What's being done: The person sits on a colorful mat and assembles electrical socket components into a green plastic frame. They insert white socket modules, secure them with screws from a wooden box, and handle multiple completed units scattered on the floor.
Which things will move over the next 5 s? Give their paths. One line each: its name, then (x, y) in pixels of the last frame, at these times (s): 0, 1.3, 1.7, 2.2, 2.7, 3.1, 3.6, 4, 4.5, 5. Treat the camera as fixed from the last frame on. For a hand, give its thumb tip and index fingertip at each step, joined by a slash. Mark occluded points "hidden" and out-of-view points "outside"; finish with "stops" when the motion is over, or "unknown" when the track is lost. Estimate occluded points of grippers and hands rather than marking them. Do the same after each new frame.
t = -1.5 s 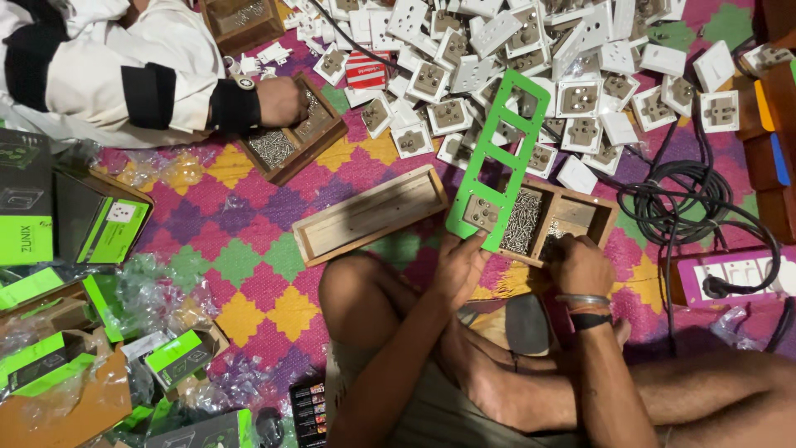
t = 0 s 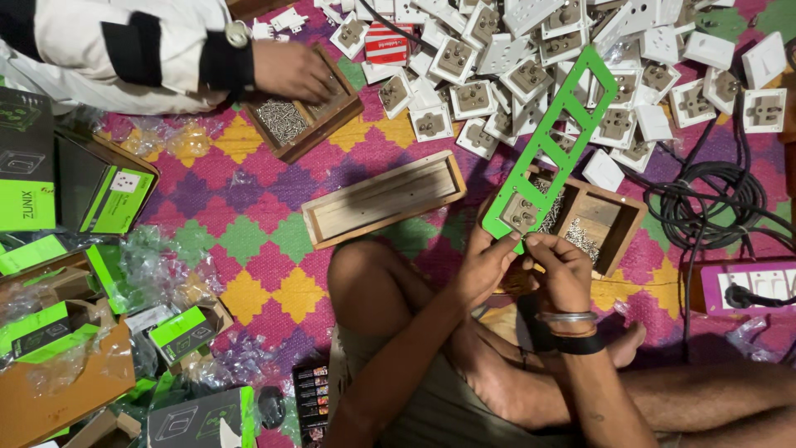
green plastic socket frame: (551, 147) (536, 146) (536, 144) (536, 147) (545, 160) (547, 163) (591, 185) (594, 188) (589, 187) (605, 194)
left hand: (518, 236)/(507, 194) (507, 228)/(503, 203) (506, 227)/(503, 204) (505, 224)/(507, 206) (513, 232)/(510, 197) (516, 235)/(507, 192) (537, 251)/(538, 207) (537, 258)/(551, 218) (532, 258)/(544, 208) (541, 267)/(552, 211)
right hand: (534, 242)/(528, 241) (525, 267)/(526, 240) (528, 259)/(530, 241) (566, 249)/(577, 242) (569, 247)/(574, 236) (578, 245)/(578, 240) (546, 239)/(547, 228) (536, 244)/(539, 232) (532, 246)/(537, 235) (551, 234)/(566, 230)

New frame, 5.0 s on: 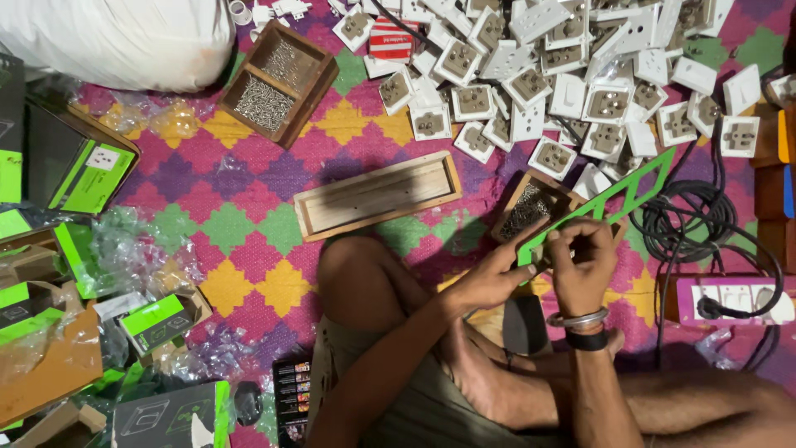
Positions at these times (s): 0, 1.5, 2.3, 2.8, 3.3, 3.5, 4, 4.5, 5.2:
green plastic socket frame: (597, 207) (474, 114) (543, 149) (509, 125) (520, 125) (524, 137) (540, 165) (550, 172) (521, 148)
two-compartment wooden screw box: (549, 217) (555, 234) (564, 237) (572, 239) (556, 240) (554, 239) (554, 259) (546, 264) (552, 239)
left hand: (532, 275)/(545, 221) (483, 215)/(444, 169) (519, 232)/(498, 187) (513, 211)/(480, 170) (512, 214)/(483, 175) (512, 226)/(487, 186) (511, 247)/(481, 191) (510, 252)/(478, 190) (511, 235)/(469, 185)
right hand: (545, 242)/(560, 239) (603, 257)/(614, 262) (608, 262)/(620, 266) (548, 165)/(552, 145) (544, 175)/(557, 168) (546, 183)/(553, 174) (562, 195)/(571, 177) (552, 203)/(562, 200) (559, 204)/(559, 193)

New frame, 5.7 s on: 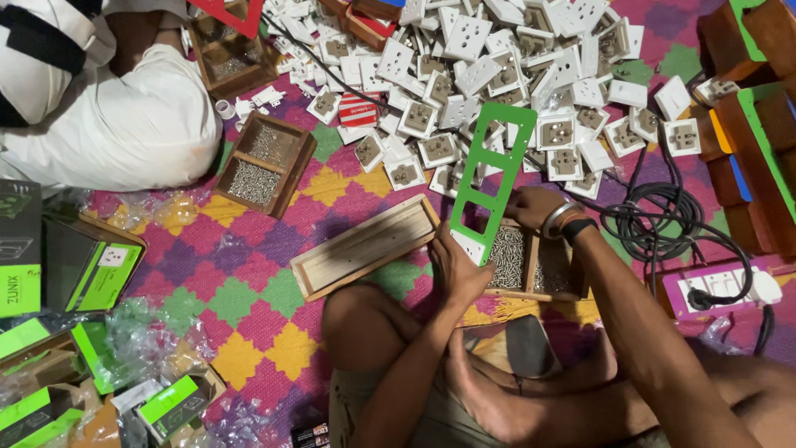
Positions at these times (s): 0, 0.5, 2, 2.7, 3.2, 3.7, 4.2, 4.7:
green plastic socket frame: (491, 182) (482, 184) (525, 185) (521, 203) (523, 195) (526, 188) (523, 189) (505, 185)
two-compartment wooden screw box: (532, 260) (533, 264) (533, 260) (526, 263) (521, 259) (521, 250) (517, 248) (524, 257)
left hand: (493, 262)/(445, 219) (489, 263)/(440, 223) (488, 269)/(452, 218) (489, 272)/(457, 220) (491, 282)/(463, 230) (491, 280)/(463, 228) (488, 275)/(460, 227) (486, 269)/(456, 226)
right hand: (502, 210)/(511, 211) (547, 194)/(551, 187) (544, 288)/(541, 250) (573, 273)/(586, 278) (567, 274)/(580, 282) (567, 269)/(580, 278) (565, 269)/(578, 277) (568, 287)/(582, 289)

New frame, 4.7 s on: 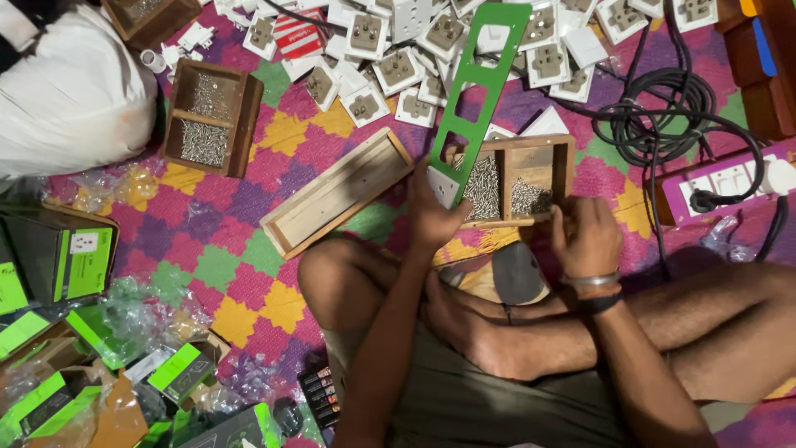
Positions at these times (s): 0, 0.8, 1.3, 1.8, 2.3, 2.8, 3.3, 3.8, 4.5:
green plastic socket frame: (476, 102) (434, 102) (460, 115) (455, 120) (456, 142) (462, 145) (466, 141) (470, 135) (483, 128)
two-compartment wooden screw box: (507, 182) (507, 182) (511, 187) (518, 169) (516, 161) (518, 167) (517, 181) stops
left hand: (466, 202)/(427, 159) (455, 207)/(425, 160) (465, 211)/(443, 162) (461, 197)/(438, 156) (469, 186)/(441, 141) (469, 195)/(443, 153) (470, 204)/(445, 161) (469, 201)/(444, 162) (474, 204)/(438, 160)
right hand: (556, 209)/(571, 209) (535, 267)/(527, 246) (544, 240)/(588, 182) (553, 219)/(565, 204) (558, 207)/(569, 198) (549, 218)/(561, 211) (552, 236)/(570, 216) (512, 252)/(515, 243) (530, 251)/(532, 238)

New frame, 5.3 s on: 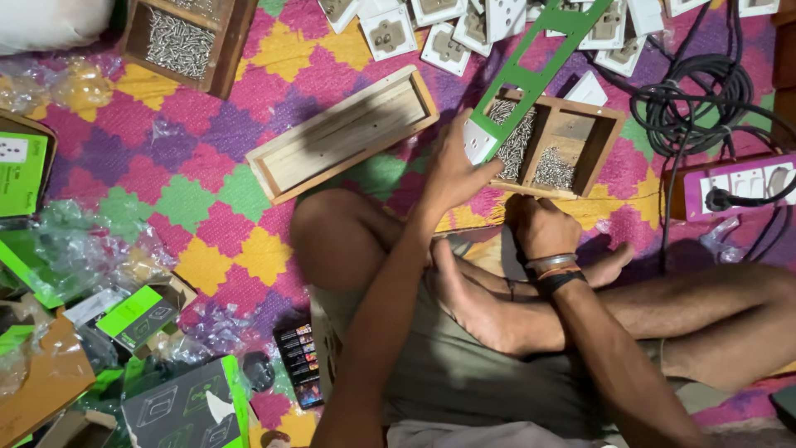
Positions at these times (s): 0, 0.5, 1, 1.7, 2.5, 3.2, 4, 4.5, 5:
green plastic socket frame: (535, 72) (552, 56) (570, 64) (562, 78) (503, 48) (522, 48) (387, 3) (483, 60) (549, 131)
white square switch module: (585, 90) (585, 90) (585, 90) (585, 90) (585, 90) (585, 90) (585, 90) (617, 39) (568, 157)
left hand: (496, 166)/(464, 110) (499, 166)/(464, 108) (499, 172)/(466, 109) (496, 170)/(456, 91) (489, 192)/(503, 155) (496, 182)/(529, 154) (412, 118)/(349, 85) (438, 154)/(379, 95) (462, 188)/(449, 106)
right hand: (521, 212)/(525, 209) (573, 210)/(571, 196) (498, 210)/(509, 211) (499, 208)/(508, 205) (564, 175)/(569, 174) (574, 157)/(582, 147) (626, 41)/(636, 32) (638, 50)/(657, 45) (601, 151)/(606, 119)

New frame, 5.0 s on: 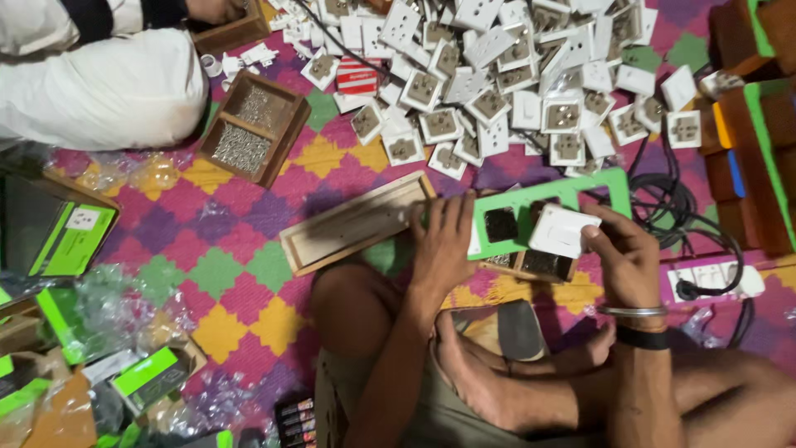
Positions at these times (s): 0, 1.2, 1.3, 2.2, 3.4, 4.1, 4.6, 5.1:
green plastic socket frame: (545, 214) (564, 215) (564, 222) (536, 187) (542, 199) (546, 199) (522, 196) (539, 216)
white square switch module: (562, 231) (518, 227) (518, 234) (495, 211) (505, 216) (507, 218) (488, 214) (511, 226)
left hand: (476, 259)/(468, 193) (506, 266)/(488, 204) (507, 267)/(491, 204) (491, 245)/(462, 192) (495, 249)/(478, 192) (497, 244)/(477, 189) (480, 251)/(457, 194) (490, 258)/(489, 198)
right hand: (587, 228)/(587, 206) (583, 239)/(571, 244) (582, 240)/(570, 242) (556, 242)/(562, 238) (540, 236)/(534, 228) (533, 226)/(541, 231) (494, 246)/(498, 241) (539, 211)/(541, 208)

